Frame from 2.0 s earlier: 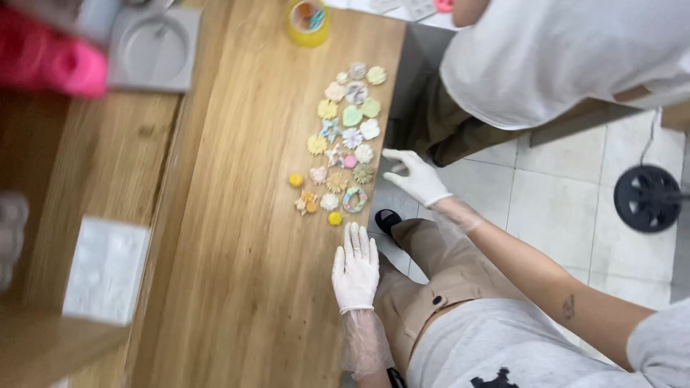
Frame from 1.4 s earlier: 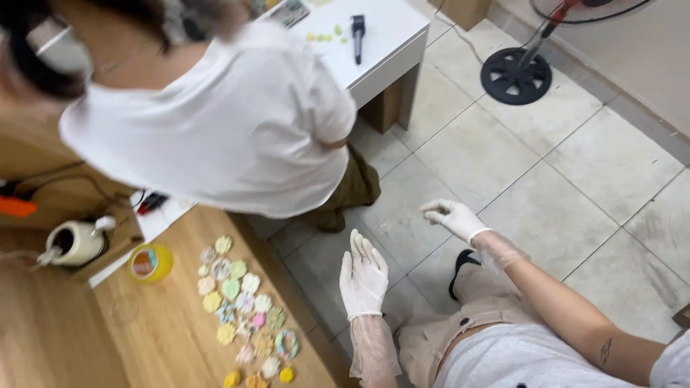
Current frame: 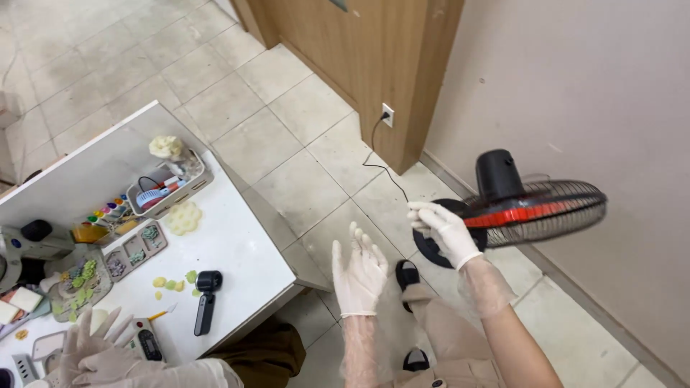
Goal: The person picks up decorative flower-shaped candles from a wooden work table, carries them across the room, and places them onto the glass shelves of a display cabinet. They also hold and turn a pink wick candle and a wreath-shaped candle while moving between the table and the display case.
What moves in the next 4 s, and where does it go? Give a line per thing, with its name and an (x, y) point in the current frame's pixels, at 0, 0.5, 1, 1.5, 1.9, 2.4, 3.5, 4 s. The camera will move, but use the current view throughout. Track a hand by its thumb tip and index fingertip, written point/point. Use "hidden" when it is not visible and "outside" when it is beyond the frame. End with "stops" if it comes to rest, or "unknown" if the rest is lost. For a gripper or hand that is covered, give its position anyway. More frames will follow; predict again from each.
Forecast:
left hand: (335, 243)/(350, 227) (245, 65)/(248, 40) (160, 19)/(163, 3) outside outside outside outside outside
right hand: (421, 215)/(410, 209) (431, 28)/(426, 25) outside outside outside outside outside outside

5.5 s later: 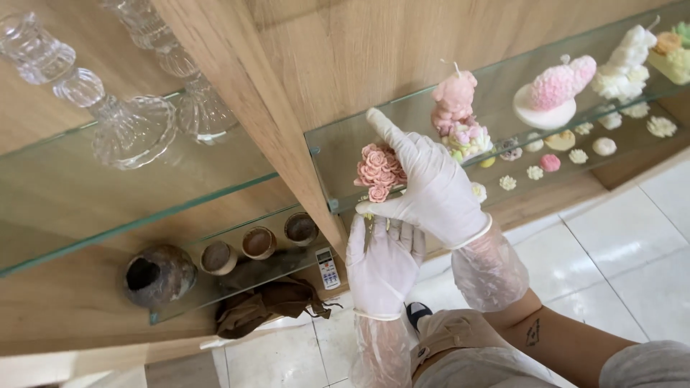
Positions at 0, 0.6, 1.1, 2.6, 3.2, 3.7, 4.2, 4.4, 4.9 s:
pink rose cluster candle: (379, 170) (458, 258) (625, 289) outside outside outside outside outside outside
left hand: (355, 220)/(382, 203) (409, 248)/(464, 235) (606, 260)/(645, 262) outside outside outside outside outside outside
right hand: (365, 215)/(373, 111) (417, 290)/(478, 200) (626, 333)/outside outside outside outside outside outside outside

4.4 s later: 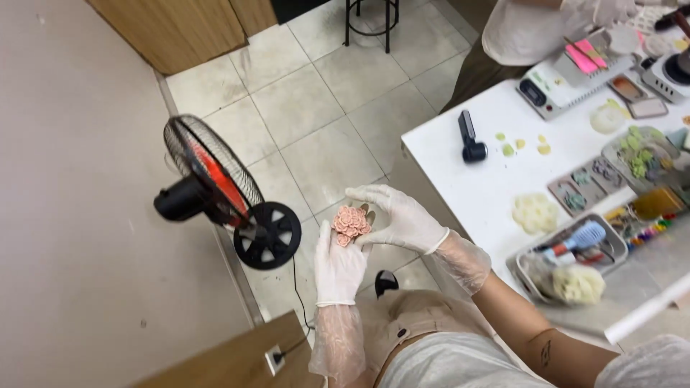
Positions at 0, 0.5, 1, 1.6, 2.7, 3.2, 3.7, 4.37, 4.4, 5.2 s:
pink rose cluster candle: (350, 224) (351, 52) outside outside outside outside outside outside outside hidden
left hand: (323, 223)/(349, 203) (336, 52)/(359, 52) outside outside outside outside outside outside outside outside
right hand: (359, 246)/(348, 192) (348, 62)/(348, 35) outside outside outside outside outside outside outside outside

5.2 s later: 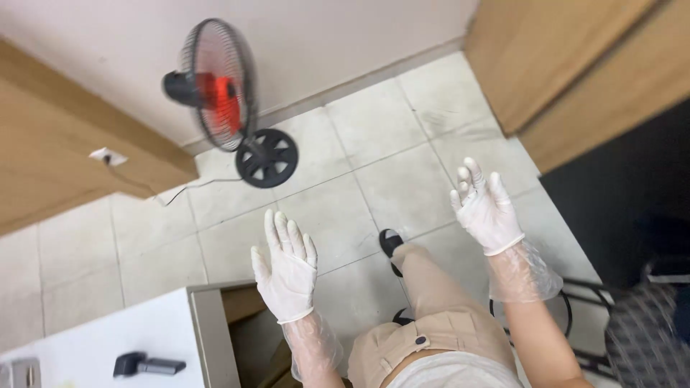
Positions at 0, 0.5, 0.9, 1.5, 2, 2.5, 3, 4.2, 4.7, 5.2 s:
left hand: (251, 249)/(266, 214) (110, 278)/(109, 241) (88, 339)/(74, 318) outside outside outside outside outside outside outside
right hand: (496, 175)/(468, 164) (297, 73)/(273, 76) (106, 118)/(88, 126) outside outside outside outside outside outside outside

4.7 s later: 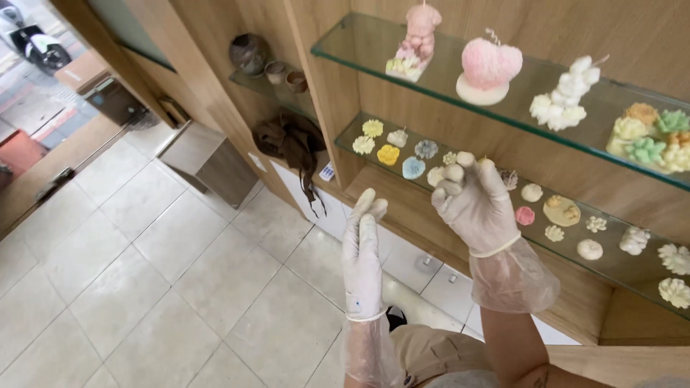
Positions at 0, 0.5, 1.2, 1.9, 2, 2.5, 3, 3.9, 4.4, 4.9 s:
pink bear candle with flower base: (415, 43) (415, 43) (430, 31) (417, 24) (409, 24) (476, 180) outside hidden hidden hidden
left hand: (369, 219)/(371, 196) (368, 77)/(356, 37) (404, 95)/outside (398, 69)/(424, 15) (385, 68)/(420, 17) (431, 214)/(525, 168) outside unknown
right hand: (490, 165)/(467, 161) (406, 117)/(412, 103) (391, 77)/(455, 13) (387, 81)/(435, 14) (370, 87)/(430, 24) (412, 189)/(537, 211) outside unknown

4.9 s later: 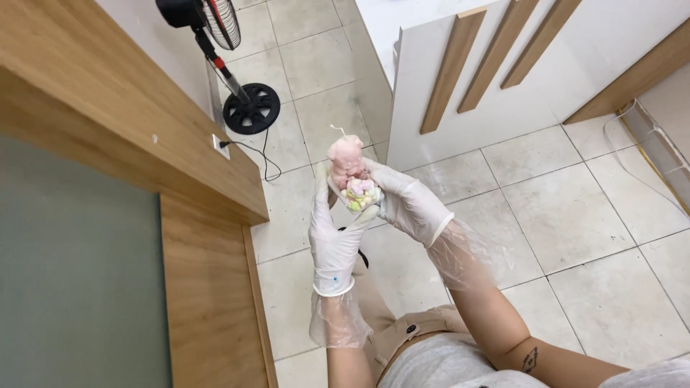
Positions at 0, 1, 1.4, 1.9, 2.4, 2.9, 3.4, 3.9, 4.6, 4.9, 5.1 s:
pink bear candle with flower base: (353, 172) outside outside outside outside outside outside outside outside stops
left hand: (377, 211)/(327, 172) outside outside outside outside outside outside outside outside outside outside
right hand: (373, 170)/(349, 160) outside outside outside outside outside outside outside outside outside outside

